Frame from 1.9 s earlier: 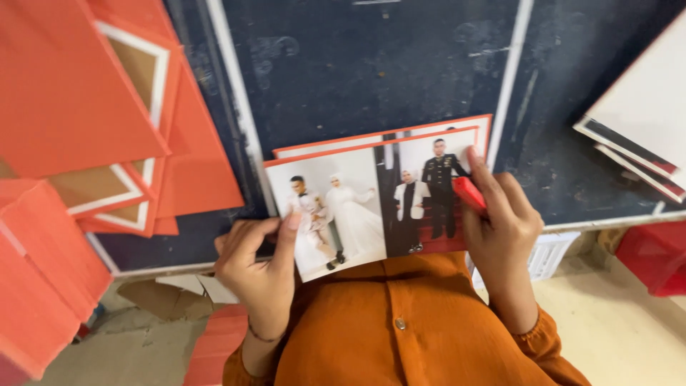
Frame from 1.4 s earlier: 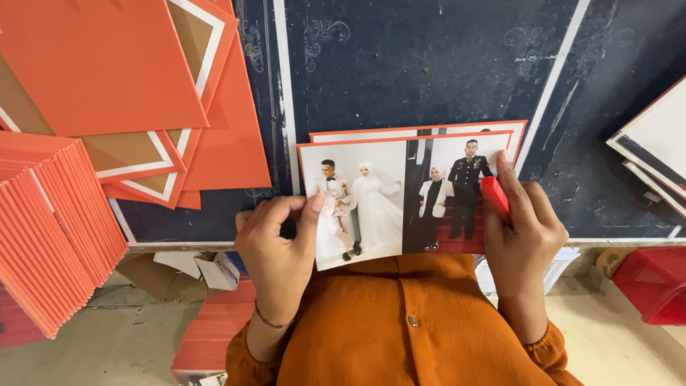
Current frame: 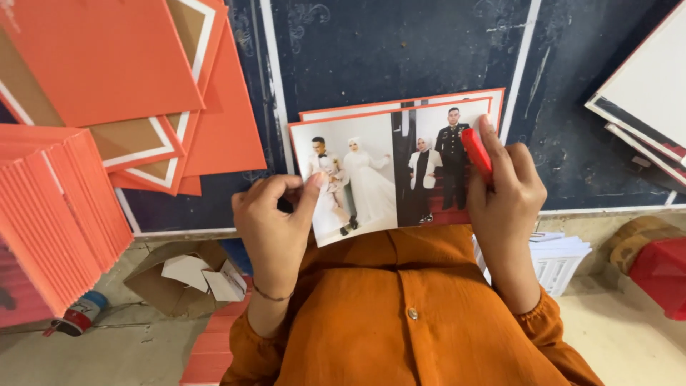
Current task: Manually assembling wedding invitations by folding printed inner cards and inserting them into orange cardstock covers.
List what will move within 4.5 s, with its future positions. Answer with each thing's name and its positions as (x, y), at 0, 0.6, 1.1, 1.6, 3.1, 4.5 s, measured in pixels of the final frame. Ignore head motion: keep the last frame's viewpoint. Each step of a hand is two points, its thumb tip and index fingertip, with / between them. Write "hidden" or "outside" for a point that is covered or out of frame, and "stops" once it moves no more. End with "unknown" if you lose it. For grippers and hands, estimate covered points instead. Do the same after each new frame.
red stick-shaped creasing tool: (477, 153) (511, 155) (537, 180) (525, 180) (484, 197) (312, 168)
left hand: (323, 175)/(307, 190) (317, 172)/(307, 194) (314, 168)/(299, 198) (316, 169)/(299, 196) (323, 188)/(293, 192) (336, 234)/(299, 218)
right hand: (482, 157)/(484, 125) (480, 162)/(502, 131) (485, 191)/(488, 163) (474, 206)/(482, 209) (469, 196)/(478, 188) (346, 163)/(308, 156)

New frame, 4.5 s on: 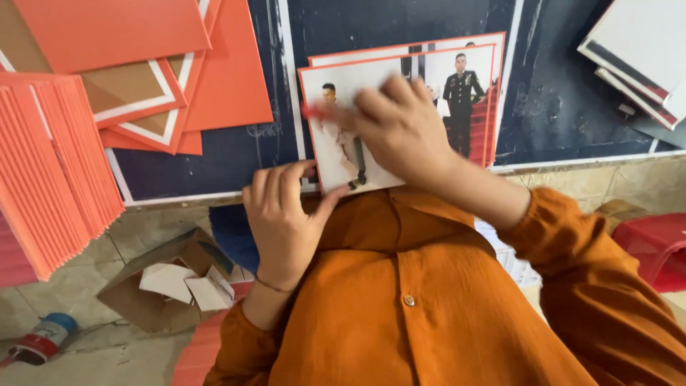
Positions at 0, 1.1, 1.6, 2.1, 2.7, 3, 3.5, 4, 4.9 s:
tri-fold wedding invitation with couple photos: (402, 118) (400, 116) (390, 113) (393, 106) (395, 100) (394, 106) (389, 109) (385, 105) (394, 116)
red stick-shaped creasing tool: (322, 113) (473, 117) (506, 81) (330, 107) (336, 168) (427, 174) (382, 162) (354, 143) (465, 107)
left hand: (349, 181)/(309, 166) (383, 197)/(388, 189) (324, 179)/(312, 180) (325, 177)/(315, 178) (313, 180)/(301, 171) (315, 178)/(314, 175) (315, 184)/(306, 167) (313, 182)/(299, 165) (388, 145)/(364, 122)
right hand: (357, 107)/(319, 99) (425, 151)/(492, 99) (490, 132)/(543, 73) (370, 123)/(345, 93) (362, 195)/(351, 170) (438, 191)/(441, 155) (399, 193)/(402, 171) (397, 177)/(375, 145) (472, 123)/(455, 112)

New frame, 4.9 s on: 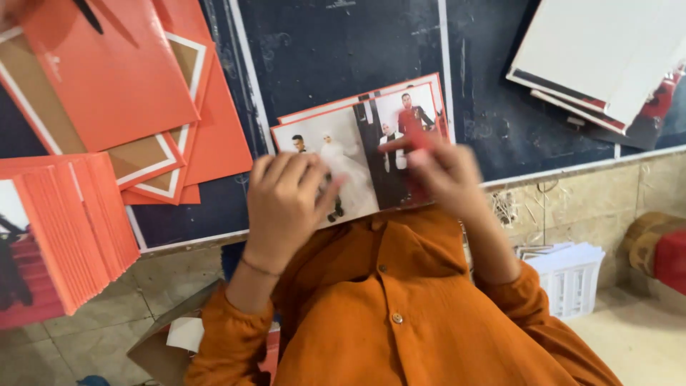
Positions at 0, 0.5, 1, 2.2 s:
red stick-shaped creasing tool: (405, 144) (348, 173) (343, 179) hidden
left hand: (342, 182)/(322, 166) outside outside outside
right hand: (411, 156)/(400, 149) (362, 173)/(360, 169) (364, 173)/(361, 170) outside

